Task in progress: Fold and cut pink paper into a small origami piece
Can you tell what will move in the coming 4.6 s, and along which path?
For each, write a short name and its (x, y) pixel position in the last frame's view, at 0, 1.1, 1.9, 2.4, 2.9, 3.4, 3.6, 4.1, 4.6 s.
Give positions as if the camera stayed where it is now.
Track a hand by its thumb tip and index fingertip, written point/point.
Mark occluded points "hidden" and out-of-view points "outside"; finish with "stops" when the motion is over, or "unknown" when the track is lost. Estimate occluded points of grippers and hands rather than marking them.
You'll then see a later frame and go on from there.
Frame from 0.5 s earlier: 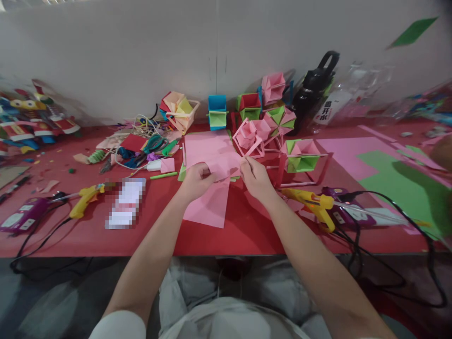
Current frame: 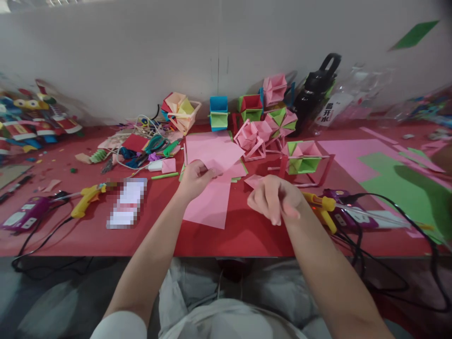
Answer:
left hand: (218, 170)/(217, 171) (224, 177)/(211, 181) (222, 175)/(208, 178) (224, 176)/(208, 178) (220, 174)/(218, 176) (218, 172)/(218, 173) (218, 173)/(216, 169) (219, 171)/(225, 171) (225, 173)/(225, 169)
right hand: (289, 216)/(272, 215) (232, 176)/(230, 179) (230, 173)/(227, 176) (233, 174)/(232, 179) (247, 162)/(249, 166) (261, 149)/(256, 150) (258, 149)/(256, 151) (239, 160)/(241, 169) (234, 162)/(234, 171)

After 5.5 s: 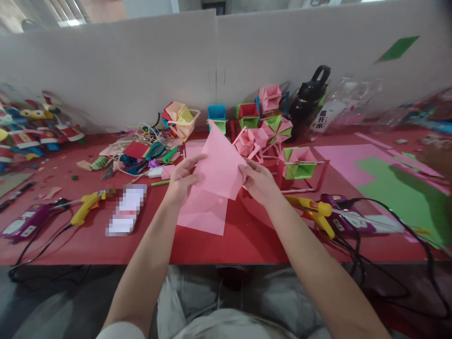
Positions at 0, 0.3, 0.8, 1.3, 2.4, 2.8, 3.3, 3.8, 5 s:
pink square paper sheet: (220, 165) (222, 170) (222, 171) (216, 180) (228, 161) (224, 160) (217, 165) (219, 159) (212, 179)
left hand: (202, 176)/(204, 159) (205, 169)/(199, 159) (206, 169)/(203, 166) (196, 164)/(198, 163) (210, 176)/(205, 172) (200, 165)/(192, 160) (204, 172)/(201, 167) (197, 168)/(195, 161) (190, 167)/(189, 162)
right hand: (239, 166)/(239, 160) (235, 170)/(237, 161) (235, 169)/(235, 167) (232, 175)/(230, 168) (244, 162)/(242, 161) (237, 168)/(237, 166) (238, 168)/(233, 162) (243, 165)/(242, 153) (240, 171)/(236, 164)

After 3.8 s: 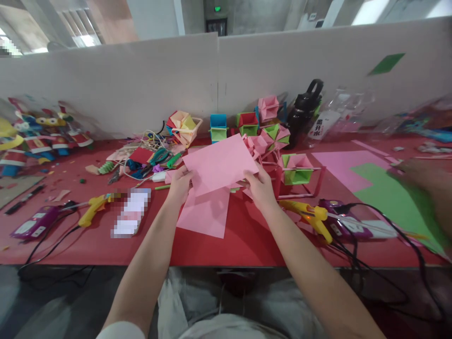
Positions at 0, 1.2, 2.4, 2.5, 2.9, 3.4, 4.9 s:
pink square paper sheet: (220, 165) (213, 183) (223, 191) (223, 185) (223, 185) (220, 185) (230, 211)
left hand: (199, 173)/(198, 167) (193, 172)/(192, 167) (210, 186)/(204, 184) (210, 183)/(203, 181) (216, 184)/(215, 176) (218, 181)/(216, 176) (226, 202)/(228, 194)
right hand: (243, 171)/(242, 159) (240, 176)/(237, 170) (239, 174)/(238, 168) (240, 173)/(239, 167) (236, 179)/(227, 168) (219, 197)/(214, 185) (241, 171)/(243, 174)

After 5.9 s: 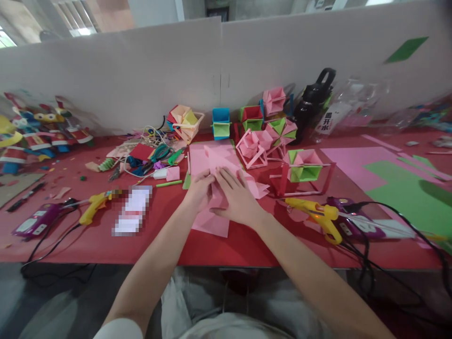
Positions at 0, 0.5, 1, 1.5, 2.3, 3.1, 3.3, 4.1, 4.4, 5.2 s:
pink square paper sheet: (232, 181) (229, 172) (231, 179) (230, 179) (232, 183) stops
left hand: (220, 178)/(219, 173) (210, 167)/(204, 162) (206, 168)/(200, 160) (201, 163)/(196, 162) (204, 165)/(198, 162) (204, 165)/(198, 163) (204, 164)/(198, 163) (196, 163)/(193, 160) (196, 163)/(193, 160) (190, 160)/(187, 158)
right hand: (213, 207)/(213, 170) (242, 173)/(238, 168) (242, 175)/(239, 169) (242, 173)/(240, 167) stops

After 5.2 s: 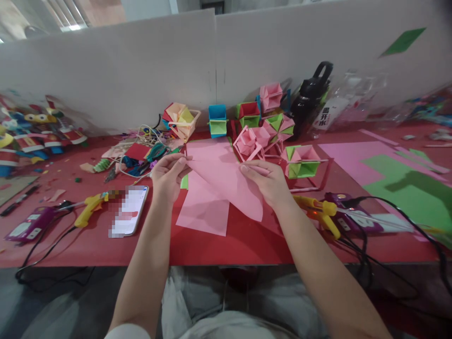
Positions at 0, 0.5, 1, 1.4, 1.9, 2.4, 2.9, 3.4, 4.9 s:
left hand: (185, 158)/(182, 157) (175, 152)/(185, 153) (197, 163)/(196, 165) (192, 160)/(193, 162) (190, 160)/(191, 160) (187, 159)/(189, 159) (187, 160)/(188, 161) (189, 160)/(190, 161) (188, 158)/(190, 168)

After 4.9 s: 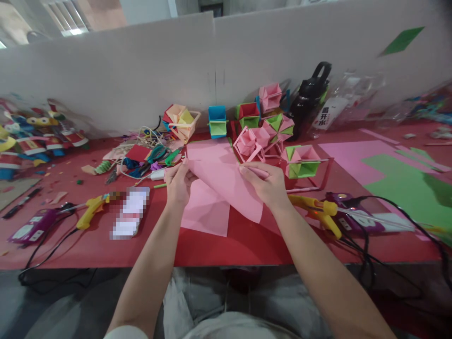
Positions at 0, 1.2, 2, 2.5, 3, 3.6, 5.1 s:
pink square paper sheet: (230, 184) (230, 185) (230, 181) (232, 178) (235, 175) (239, 171) (232, 176)
left hand: (188, 159)/(190, 169) (204, 165)/(198, 178) (215, 167)/(213, 184) (223, 172)/(217, 189) (229, 181)/(224, 191) (235, 194)/(229, 194) (225, 177)/(220, 185)
right hand: (240, 169)/(239, 167) (239, 168)/(239, 166) (245, 164)/(244, 162) (248, 162)/(248, 160) (252, 160)/(252, 159) (257, 158)/(257, 156) (248, 162)/(248, 160)

